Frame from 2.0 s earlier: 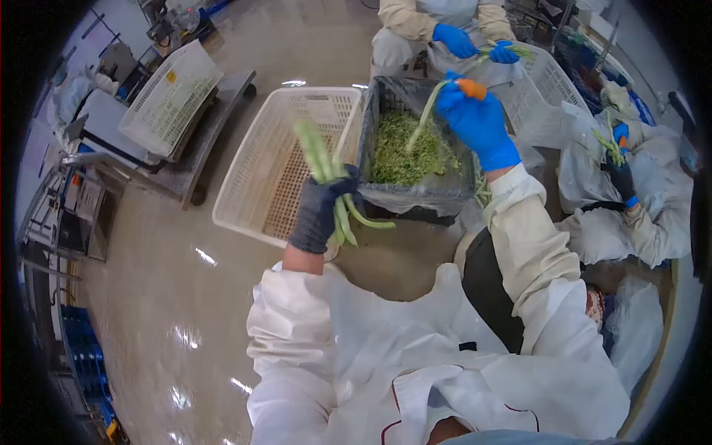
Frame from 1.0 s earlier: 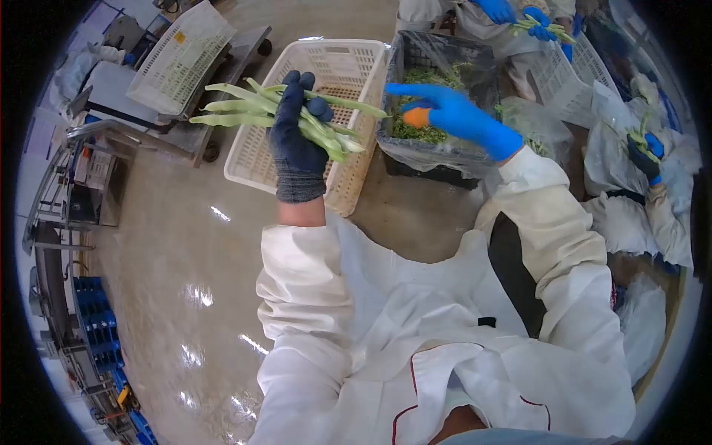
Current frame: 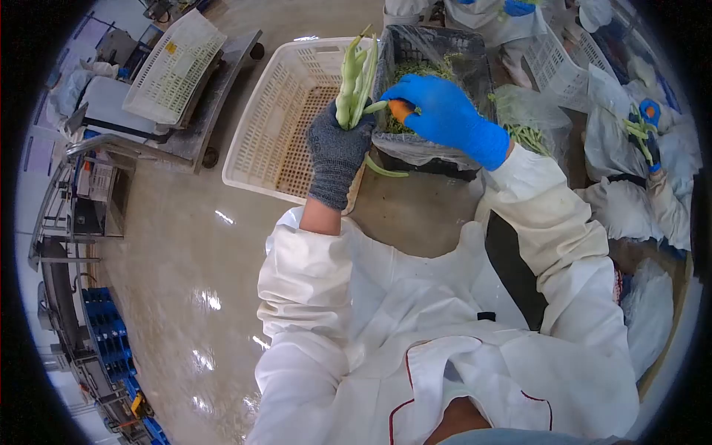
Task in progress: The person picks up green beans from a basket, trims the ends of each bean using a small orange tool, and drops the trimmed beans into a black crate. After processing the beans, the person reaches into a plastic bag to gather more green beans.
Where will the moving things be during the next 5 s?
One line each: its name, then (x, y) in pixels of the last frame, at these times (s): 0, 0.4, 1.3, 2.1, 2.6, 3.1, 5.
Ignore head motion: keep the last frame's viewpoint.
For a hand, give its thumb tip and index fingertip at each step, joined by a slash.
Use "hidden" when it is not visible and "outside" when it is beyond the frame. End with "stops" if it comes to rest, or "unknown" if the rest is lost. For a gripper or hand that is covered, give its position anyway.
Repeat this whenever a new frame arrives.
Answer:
bunch of green beans: (353, 102) (269, 115) (293, 112) (342, 106) (345, 109) (226, 131) (220, 127)
small orange trimming tool: (399, 109) (417, 107) (403, 87) (389, 109) (384, 122) (434, 89) hidden
left hand: (369, 117)/(362, 105) (301, 98)/(290, 83) (325, 101)/(318, 91) (374, 126)/(329, 84) (381, 130)/(337, 87) (264, 111)/(246, 106) (246, 130)/(225, 138)
right hand: (398, 108)/(388, 97) (422, 105)/(406, 98) (400, 89)/(390, 82) (388, 110)/(368, 101) (382, 122)/(371, 113) (432, 90)/(424, 78) (419, 148)/(415, 138)

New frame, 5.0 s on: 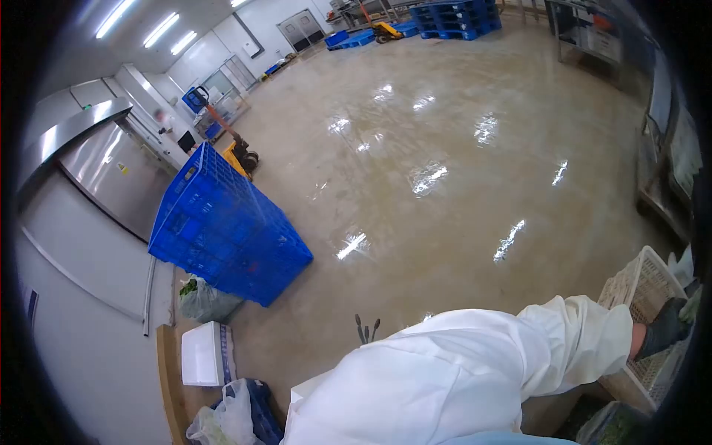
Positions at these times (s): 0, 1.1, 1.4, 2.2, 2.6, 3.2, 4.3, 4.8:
right hand: (596, 444)/(601, 441) (618, 426)/(623, 424) unknown

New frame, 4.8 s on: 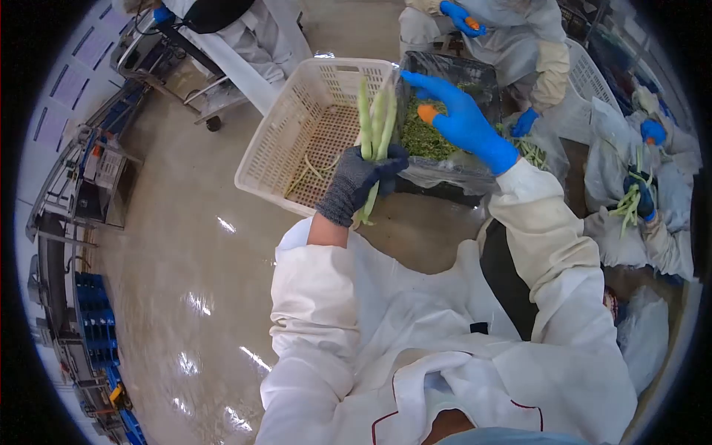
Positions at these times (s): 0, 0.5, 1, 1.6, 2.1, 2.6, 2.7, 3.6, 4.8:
bunch of green beans: (374, 142) (375, 139) (330, 141) (338, 145) (332, 140) (323, 163) (316, 163) (329, 154) (347, 145)
small orange trimming tool: (427, 113) (428, 118) (439, 142) (441, 131) (395, 158) hidden hidden hidden (500, 108)
left hand: (400, 163)/(398, 157) (389, 157)/(382, 153) (350, 134)/(355, 130) (353, 133)/(364, 126) (346, 123)/(353, 112) (344, 153)/(342, 136) (343, 158)/(339, 138) (352, 168)/(354, 141) (377, 150)/(381, 143)
right hand: (430, 112)/(411, 84) (427, 114)/(416, 105) (427, 141)/(422, 131) (441, 124)/(429, 110) (390, 159)/(388, 147) (359, 165)/(359, 163) (357, 173)/(358, 170) (368, 185)/(369, 175) (491, 105)/(497, 104)

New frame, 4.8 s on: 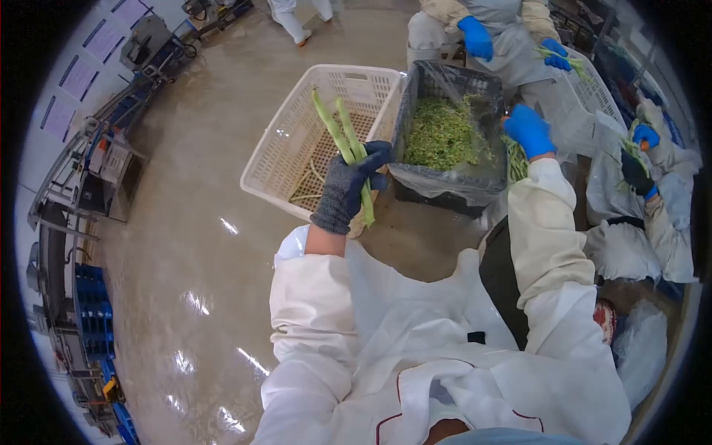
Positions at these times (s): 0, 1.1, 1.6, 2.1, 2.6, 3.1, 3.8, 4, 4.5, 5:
bunch of green beans: (353, 151) (288, 166) (324, 154) (283, 160) (366, 155) (285, 153) (297, 144) (359, 155) (369, 156) (368, 157)
small orange trimming tool: (505, 119) hidden (384, 176) (421, 148) (419, 146) (455, 139) (434, 128) (426, 127) (431, 139) (434, 137)
left hand: (382, 157)/(386, 150) (301, 142)/(301, 126) (339, 130)/(344, 119) (307, 136)/(305, 127) (397, 157)/(394, 150) (298, 133)/(304, 121) (321, 145)/(310, 134) (379, 165)/(379, 158) (387, 165)/(383, 157) (383, 163)/(373, 154)
right hand: (496, 117)/(502, 115) (438, 143)/(438, 139) (380, 173)/(368, 157) (417, 151)/(407, 145) (416, 145)/(404, 137) (452, 127)/(444, 117) (434, 126)/(418, 106) (426, 124)/(408, 98) (429, 138)/(419, 127) (432, 132)/(423, 125)

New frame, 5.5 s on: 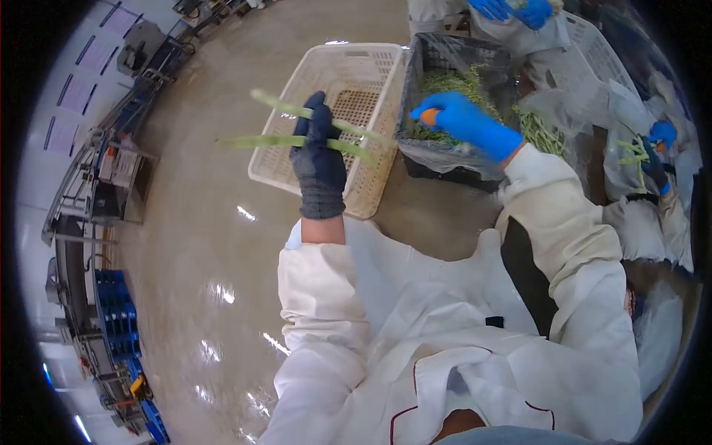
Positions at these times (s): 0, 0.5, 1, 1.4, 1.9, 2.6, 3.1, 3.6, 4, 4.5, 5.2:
bunch of green beans: (307, 129) (294, 139) (350, 130) (388, 149) (402, 128) (360, 136) (381, 151) (387, 133) (265, 158) (323, 133) (339, 140)
small orange trimming tool: (429, 117) (405, 140) (423, 195) (430, 155) (437, 113) (434, 110) (438, 118) (432, 113) (415, 129) (394, 150) (411, 168)
left hand: (326, 114)/(324, 99) (310, 120)/(309, 104) (366, 137)/(360, 130) (397, 174)/(388, 164) (423, 165)/(412, 163) (375, 140)/(377, 145) (385, 159)/(380, 153) (394, 134)/(400, 132) (228, 150)/(258, 107) (320, 109)/(339, 107) (351, 123)/(371, 124)
right hand: (428, 117)/(418, 112) (405, 145)/(391, 143) (419, 179)/(409, 178) (482, 57)/(481, 47) (435, 112)/(428, 98) (432, 110)/(414, 88) (436, 117)/(416, 95) (429, 117)/(414, 119) (458, 124)/(448, 114) (387, 151)/(377, 142) (407, 171)/(395, 162)

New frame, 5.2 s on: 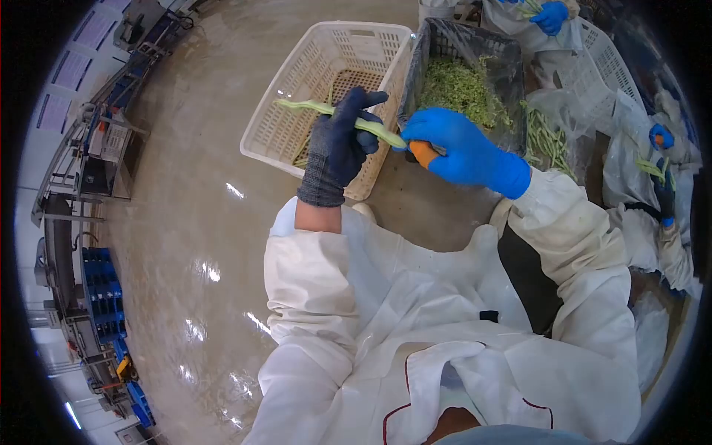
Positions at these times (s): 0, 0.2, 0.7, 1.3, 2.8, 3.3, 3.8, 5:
bunch of green beans: (345, 116) (358, 124) (375, 144) (404, 138) (314, 112) hidden hidden hidden
small orange trimming tool: (423, 152) (423, 152) (505, 71) (446, 112) (447, 169) (543, 101) (509, 168) hidden
left hand: (360, 98)/(381, 102) (389, 127)/(401, 117) (409, 171)/(417, 160) (421, 181)/(430, 167) (353, 111)/(356, 102) (346, 117)/(336, 116) (404, 148)/(395, 134) (422, 165)/(420, 151)
right hand: (418, 155)/(405, 144) (424, 149)/(411, 139) (509, 57)/(510, 44) (440, 114)/(421, 102) (449, 169)/(437, 169) (538, 101)/(536, 100) (517, 165)/(521, 157) (545, 185)/(556, 181)

